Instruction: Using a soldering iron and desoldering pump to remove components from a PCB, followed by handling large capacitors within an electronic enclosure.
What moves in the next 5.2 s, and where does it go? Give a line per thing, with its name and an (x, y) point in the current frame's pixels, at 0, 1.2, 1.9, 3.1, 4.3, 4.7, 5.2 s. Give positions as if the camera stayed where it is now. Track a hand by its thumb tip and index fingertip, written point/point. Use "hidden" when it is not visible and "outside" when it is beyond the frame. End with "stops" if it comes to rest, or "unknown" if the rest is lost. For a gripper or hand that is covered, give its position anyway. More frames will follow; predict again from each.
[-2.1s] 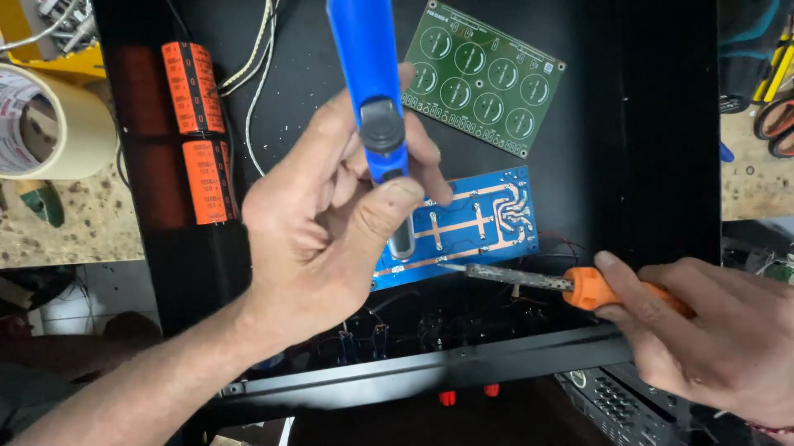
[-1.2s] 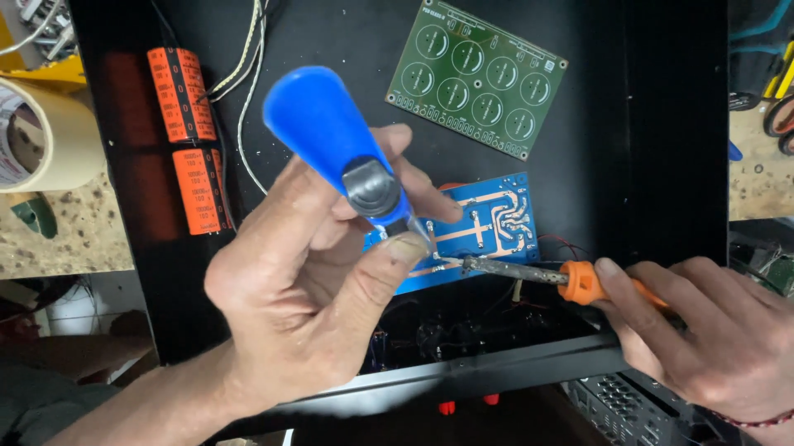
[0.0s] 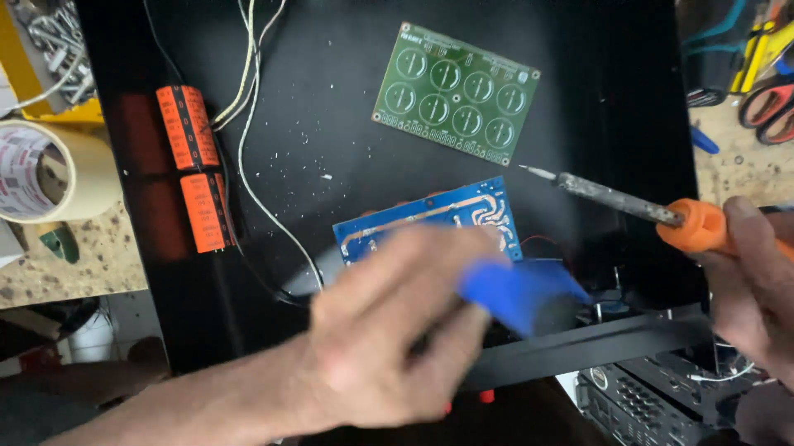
blue desoldering pump: (484, 285) (317, 130) (384, 190) (230, 200) (383, 228) (386, 242) (393, 244)
orange-handled soldering iron: (692, 227) (562, 277) (559, 283) (570, 292) (560, 312) stops
left hand: (461, 271)/(477, 239) (343, 138)/(346, 60) (417, 217)/(414, 110) (190, 178)/(169, 38) (419, 253)/(389, 161) (439, 262)/(394, 143) (443, 266)/(414, 157)
right hand: (739, 234)/(715, 234) (584, 304)/(578, 259) (584, 303)/(577, 265) (596, 320)/(589, 270) (588, 350)/(579, 293) (593, 341)/(581, 290) (595, 343)/(581, 289)

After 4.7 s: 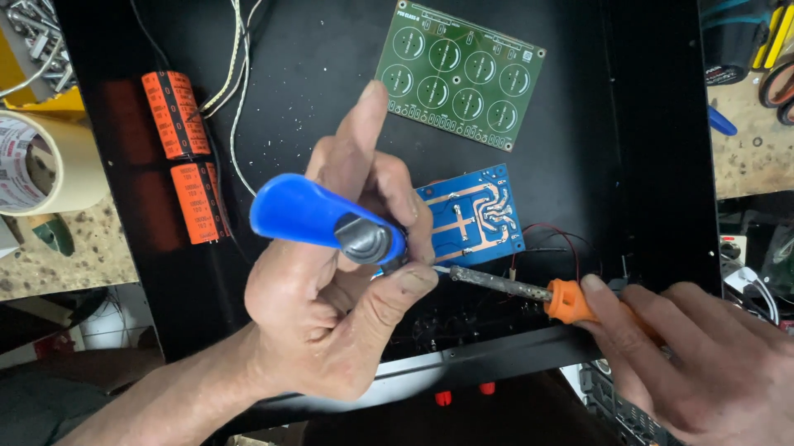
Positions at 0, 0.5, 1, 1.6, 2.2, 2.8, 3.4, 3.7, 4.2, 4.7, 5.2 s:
blue desoldering pump: (375, 242) (383, 243) (248, 177) (211, 218) (354, 199) (379, 209) (406, 226) (422, 232) (126, 229) (164, 232) (370, 207)
orange-handled soldering iron: (566, 301) (566, 300) (694, 273) (570, 296) (568, 299) (567, 299) (565, 301) (567, 301) (627, 282) (571, 302) (568, 304)
left hand: (432, 261)/(381, 135) (437, 264)/(403, 150) (385, 209)/(317, 85) (153, 229)/(224, 58) (395, 214)/(390, 129) (420, 223)/(337, 84) (438, 253)/(378, 98) (456, 264)/(410, 122) (346, 267)/(349, 171) (72, 206)/(143, 83) (406, 225)/(400, 147)
right hand: (597, 335)/(586, 283) (600, 336)/(586, 282) (705, 319)/(734, 250) (593, 324)/(589, 273) (600, 327)/(589, 281) (606, 336)/(591, 298) (613, 331)/(587, 300) (614, 337)/(594, 302) (667, 327)/(661, 280) (615, 329)/(597, 290) (616, 335)/(591, 303)

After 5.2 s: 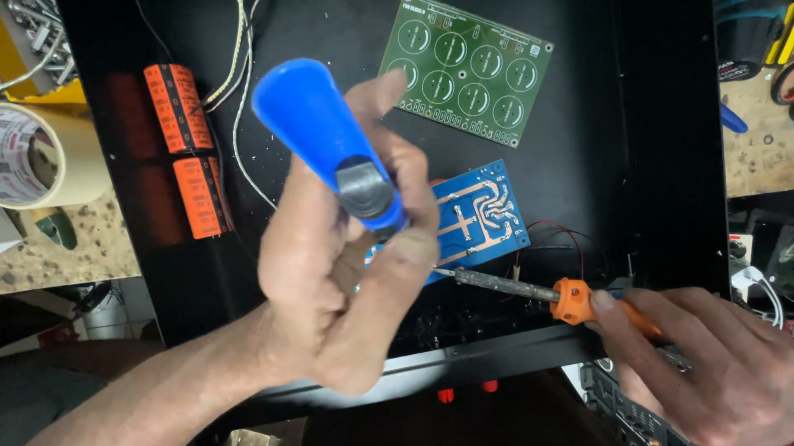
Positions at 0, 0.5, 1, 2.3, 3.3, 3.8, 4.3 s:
blue desoldering pump: (373, 202) (413, 232) (366, 247) (387, 199) (316, 179) (396, 228) (403, 241)
orange-handled soldering iron: (572, 301) (572, 303) (707, 264) (573, 286) (583, 293) stops
left hand: (410, 220)/(405, 141) (455, 263)/(426, 118) (427, 277)/(385, 162) (437, 215)/(410, 93) (366, 201)/(360, 134) (438, 262)/(440, 152) (442, 275)/(445, 181)
right hand: (620, 333)/(595, 300) (623, 336)/(594, 303) (720, 305)/(711, 280) (607, 316)/(595, 283) (631, 338)/(615, 287) (621, 340)/(614, 288) (615, 341)/(607, 290)

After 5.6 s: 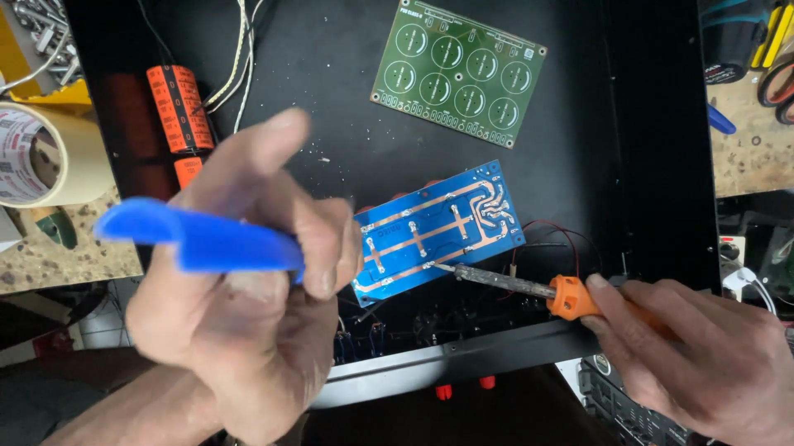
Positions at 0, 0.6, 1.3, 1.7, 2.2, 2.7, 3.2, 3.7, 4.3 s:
blue desoldering pump: (267, 251) (360, 251) (375, 261) (454, 327) (421, 231) (174, 159) (325, 168) (316, 255) (340, 199)
orange-handled soldering iron: (569, 297) (567, 299) (567, 297) (632, 262) (608, 271) (588, 277) (567, 291) stops
left hand: (269, 251)/(292, 134) (381, 288)/(386, 173) (395, 298)/(403, 187) (478, 351)/(496, 309) (447, 252)/(444, 160) (241, 156)/(296, 115) (343, 204)/(336, 91) (262, 246)/(406, 221) (315, 179)/(386, 112)
right hand: (599, 332)/(597, 286) (597, 337)/(595, 287) (595, 327)/(592, 283) (662, 290)/(675, 250) (633, 302)/(648, 258) (643, 312)/(621, 291) (609, 339)/(589, 282) stops

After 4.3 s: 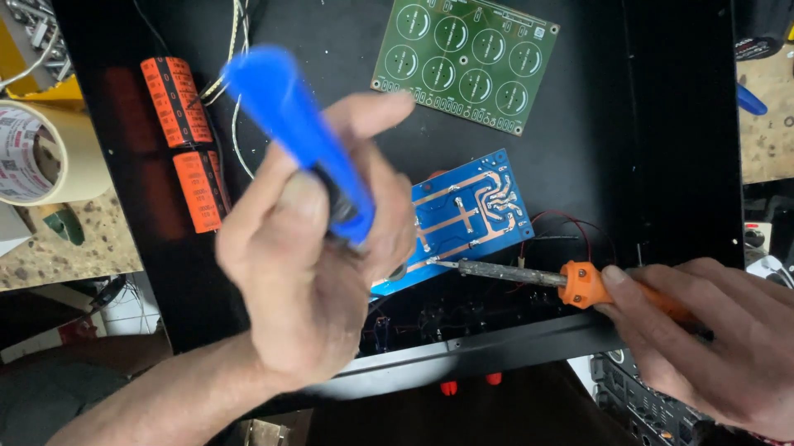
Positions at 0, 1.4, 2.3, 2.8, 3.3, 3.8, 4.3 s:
blue desoldering pump: (341, 198) (350, 350) (360, 366) (374, 372) (335, 417) (145, 436) (210, 333)
orange-handled soldering iron: (581, 284) (579, 292) (580, 293) (578, 294) (708, 256) (598, 290) (592, 289)
left hand: (312, 178)/(389, 102) (404, 357)/(372, 299) (391, 373)/(366, 323) (419, 378)/(398, 317) (398, 423)/(412, 331) unknown
right hand: (621, 333)/(608, 277) (627, 336)/(605, 299) (605, 317)/(606, 275) (605, 316)/(605, 274) (739, 293)/(742, 286) (672, 311)/(626, 307) (659, 320)/(618, 314)

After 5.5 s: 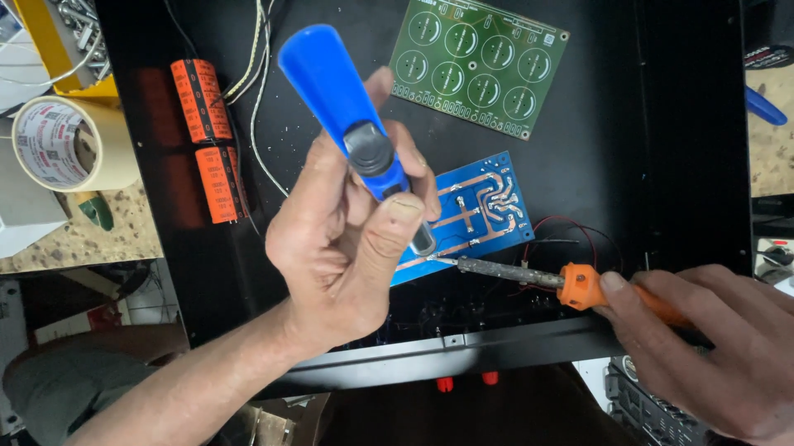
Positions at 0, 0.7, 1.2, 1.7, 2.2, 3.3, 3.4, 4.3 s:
blue desoldering pump: (380, 171) (426, 263) (151, 303) (243, 132) (338, 42) (370, 90) (380, 98) (387, 106)
orange-handled soldering iron: (579, 286) (672, 252) (632, 267) (634, 250) (615, 230) (603, 249) (598, 255) (602, 248)
left hand: (412, 200)/(402, 131) (457, 264)/(455, 235) (74, 250)/(149, 294) (184, 61)/(248, 105) (391, 55)/(378, 21) (397, 119)/(388, 40) (413, 126)/(374, 21) (431, 132)/(375, 37)
right hand: (624, 334)/(605, 290) (717, 293)/(703, 276) (660, 296)/(674, 251) (682, 286)/(664, 275) (659, 260)/(638, 258) (647, 279)/(612, 265) (647, 289)/(610, 272) (615, 285)/(631, 251)

